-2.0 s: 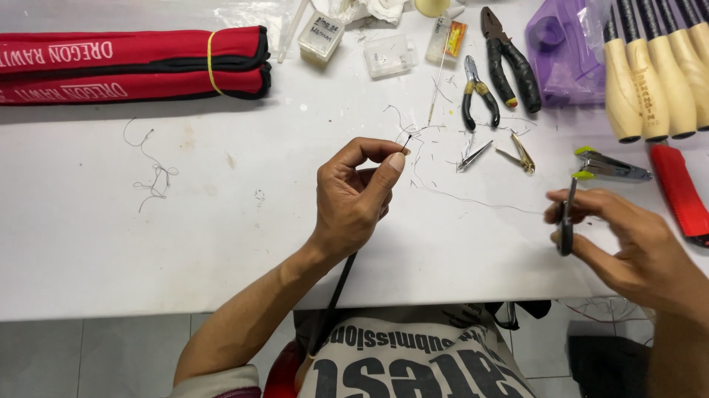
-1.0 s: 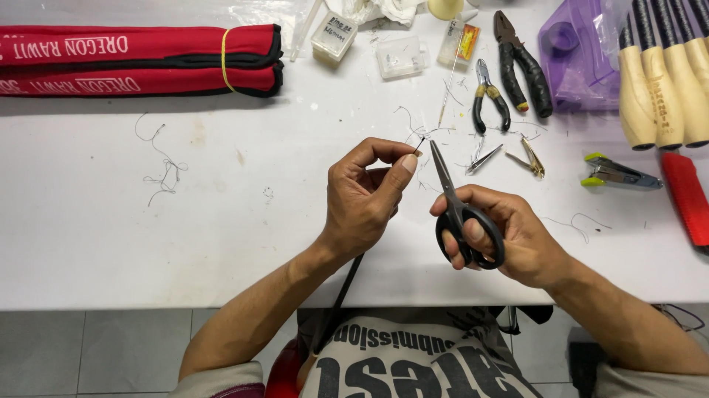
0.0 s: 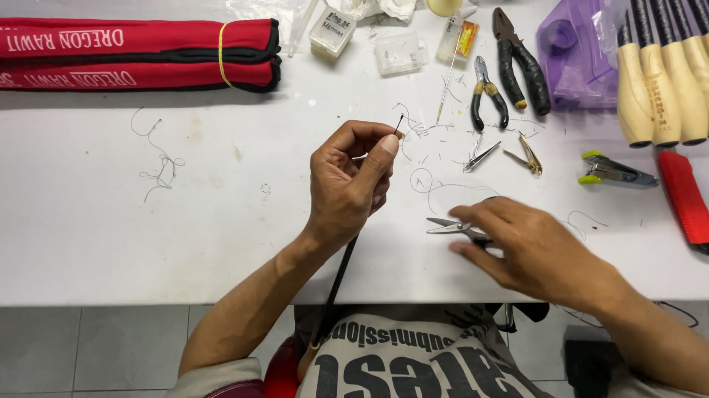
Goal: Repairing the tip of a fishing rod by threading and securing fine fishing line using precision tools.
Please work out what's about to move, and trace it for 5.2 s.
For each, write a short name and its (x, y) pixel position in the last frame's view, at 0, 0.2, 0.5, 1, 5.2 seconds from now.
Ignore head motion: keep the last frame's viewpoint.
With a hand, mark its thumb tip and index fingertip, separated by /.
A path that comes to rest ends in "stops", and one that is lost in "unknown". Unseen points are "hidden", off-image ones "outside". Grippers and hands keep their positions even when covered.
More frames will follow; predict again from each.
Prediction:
black-handled scissors: (470, 229) (494, 228) stops
black fishing rod with wooden handle: (348, 252) (349, 252) (346, 244) (346, 232) (207, 113)
left hand: (392, 141)/(397, 143) (388, 139)/(398, 134) (380, 126)/(391, 120) (392, 85)/(393, 93) (428, 167)/(418, 170)
right hand: (453, 250)/(450, 214) (373, 287)/(362, 259) (324, 255)/(333, 282) (335, 206)/(331, 242) unknown

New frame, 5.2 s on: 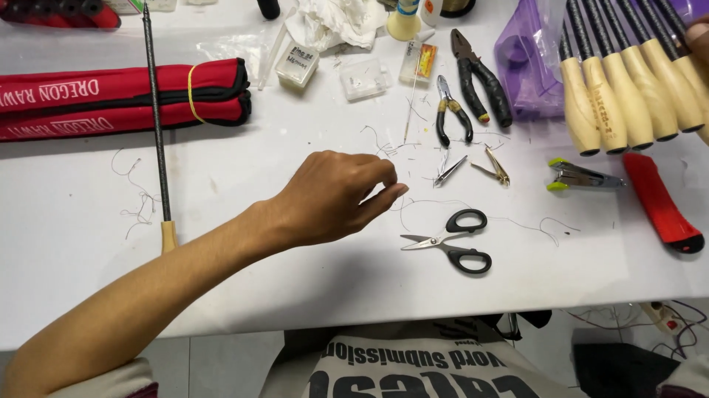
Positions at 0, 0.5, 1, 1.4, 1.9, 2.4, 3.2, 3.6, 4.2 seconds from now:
black fishing rod with wooden handle: hidden hidden outside (470, 145) (359, 172) (315, 201) (287, 206) (318, 241) (358, 260)
long piece of fine line: (471, 206) (471, 206) (471, 206) (471, 206) (471, 206) (471, 206) (471, 206) (455, 200) (455, 164)
left hand: (395, 185)/(386, 188) (341, 172)/(338, 184) (396, 160)/(383, 172) (354, 99)/(341, 119) (297, 44)/(316, 65) (309, 42)/(323, 46) (308, 52)/(324, 62) (359, 106)/(376, 120) (427, 173)/(450, 190)

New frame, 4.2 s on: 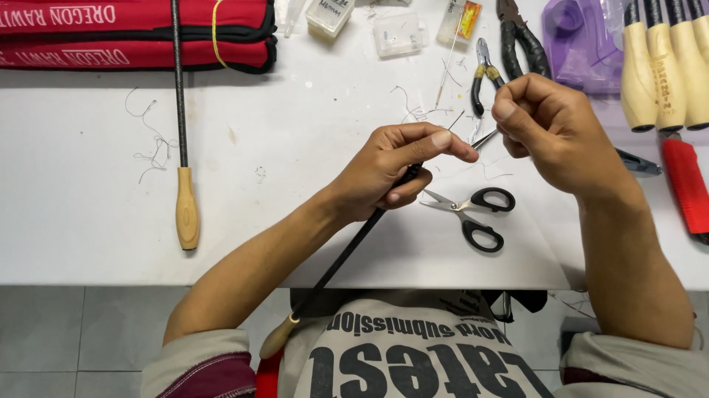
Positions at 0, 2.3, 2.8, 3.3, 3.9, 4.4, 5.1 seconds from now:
black fishing rod with wooden handle: (367, 228) (331, 214) (362, 237) (358, 231) (359, 243) (353, 259) (345, 282)
long piece of fine line: (493, 116) (549, 149) (522, 188) (597, 197) (481, 110) (584, 182) (594, 178)
left hand: (445, 137)/(468, 157) (383, 102)/(408, 120) (439, 142)/(464, 159) (429, 126)/(449, 131) (428, 139)/(445, 125) (428, 154)/(441, 146) (434, 166)/(440, 126)

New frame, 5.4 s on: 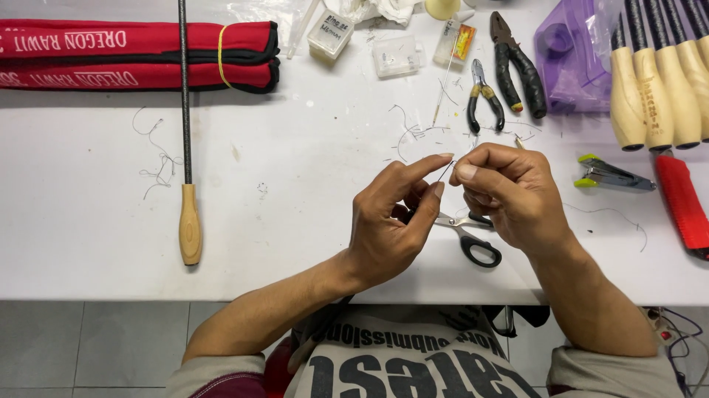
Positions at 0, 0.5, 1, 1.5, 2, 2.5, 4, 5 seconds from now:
black fishing rod with wooden handle: (346, 300) (346, 300) (359, 277) (365, 266) (365, 268) (365, 269) (366, 275) (351, 292)
left hand: (433, 185)/(446, 156) (433, 185)/(446, 158) (426, 177)/(439, 153) (427, 178)/(444, 156) (428, 183)/(445, 159) (429, 182)/(448, 161) (432, 188)/(450, 164) (438, 169)/(449, 174)
right hand: (465, 171)/(450, 179) (464, 170)/(451, 179) (461, 178)/(464, 130) (469, 169)/(452, 152) (458, 170)/(455, 169) (466, 171)/(458, 155) (463, 164)/(463, 154) (459, 168)/(457, 170)

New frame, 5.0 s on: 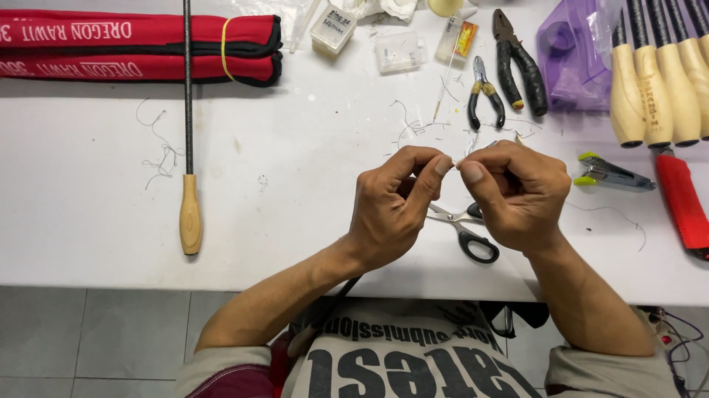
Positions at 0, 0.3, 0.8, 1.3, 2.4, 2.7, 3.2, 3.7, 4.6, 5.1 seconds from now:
black fishing rod with wooden handle: (352, 283) (353, 283) (353, 280) (353, 277) (359, 273) (359, 272) (359, 264) (355, 263) (352, 260) (351, 260)
left hand: (441, 162)/(452, 167) (436, 159)/(448, 168) (440, 165)/(444, 170) (436, 155)/(445, 168) (435, 180)/(435, 158) (436, 180)/(431, 155) (430, 167)/(437, 166) (420, 161)/(434, 162) (414, 161)/(419, 157) (409, 159)/(420, 158)
right hand: (462, 162)/(460, 164) (463, 169)/(459, 170) (478, 164)/(474, 169) (467, 167)/(463, 166) (459, 168)/(452, 173) (462, 168)/(456, 170) (472, 160)/(469, 162) (479, 158)/(480, 165) (476, 159)/(477, 167) (483, 157)/(483, 164)

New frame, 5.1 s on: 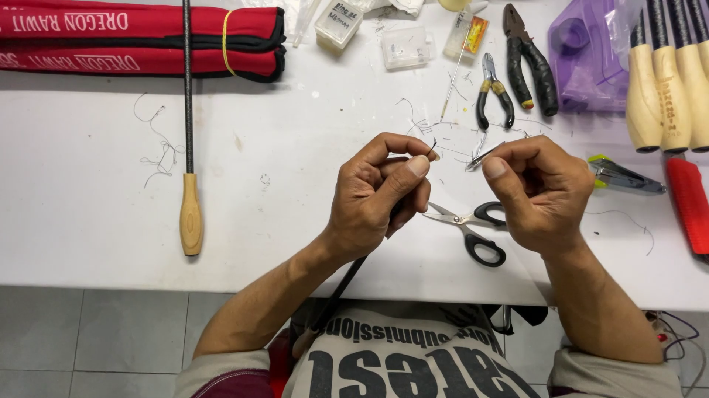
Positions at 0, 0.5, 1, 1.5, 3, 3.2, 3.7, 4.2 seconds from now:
long piece of fine line: (589, 213) (591, 214) (591, 214) (589, 213) (578, 214) (576, 212) (500, 201) (534, 215)
gold nail clipper: (534, 149) (534, 149) (534, 149) (534, 149) (534, 149) (534, 149) (534, 149) (518, 145)
left hand: (419, 162)/(429, 161) (418, 160)/(437, 165) (423, 165)/(435, 163) (420, 163)/(442, 169) (433, 168)/(434, 151) (431, 163)/(434, 154) (424, 156)/(422, 160) (428, 159)/(424, 164)
right hand: (493, 159)/(493, 167) (493, 159)/(494, 168) (491, 161)/(492, 168) (488, 162)/(489, 171) (467, 169)/(465, 173) (463, 170)/(462, 175) (512, 154)/(529, 134) (515, 134)/(518, 147)

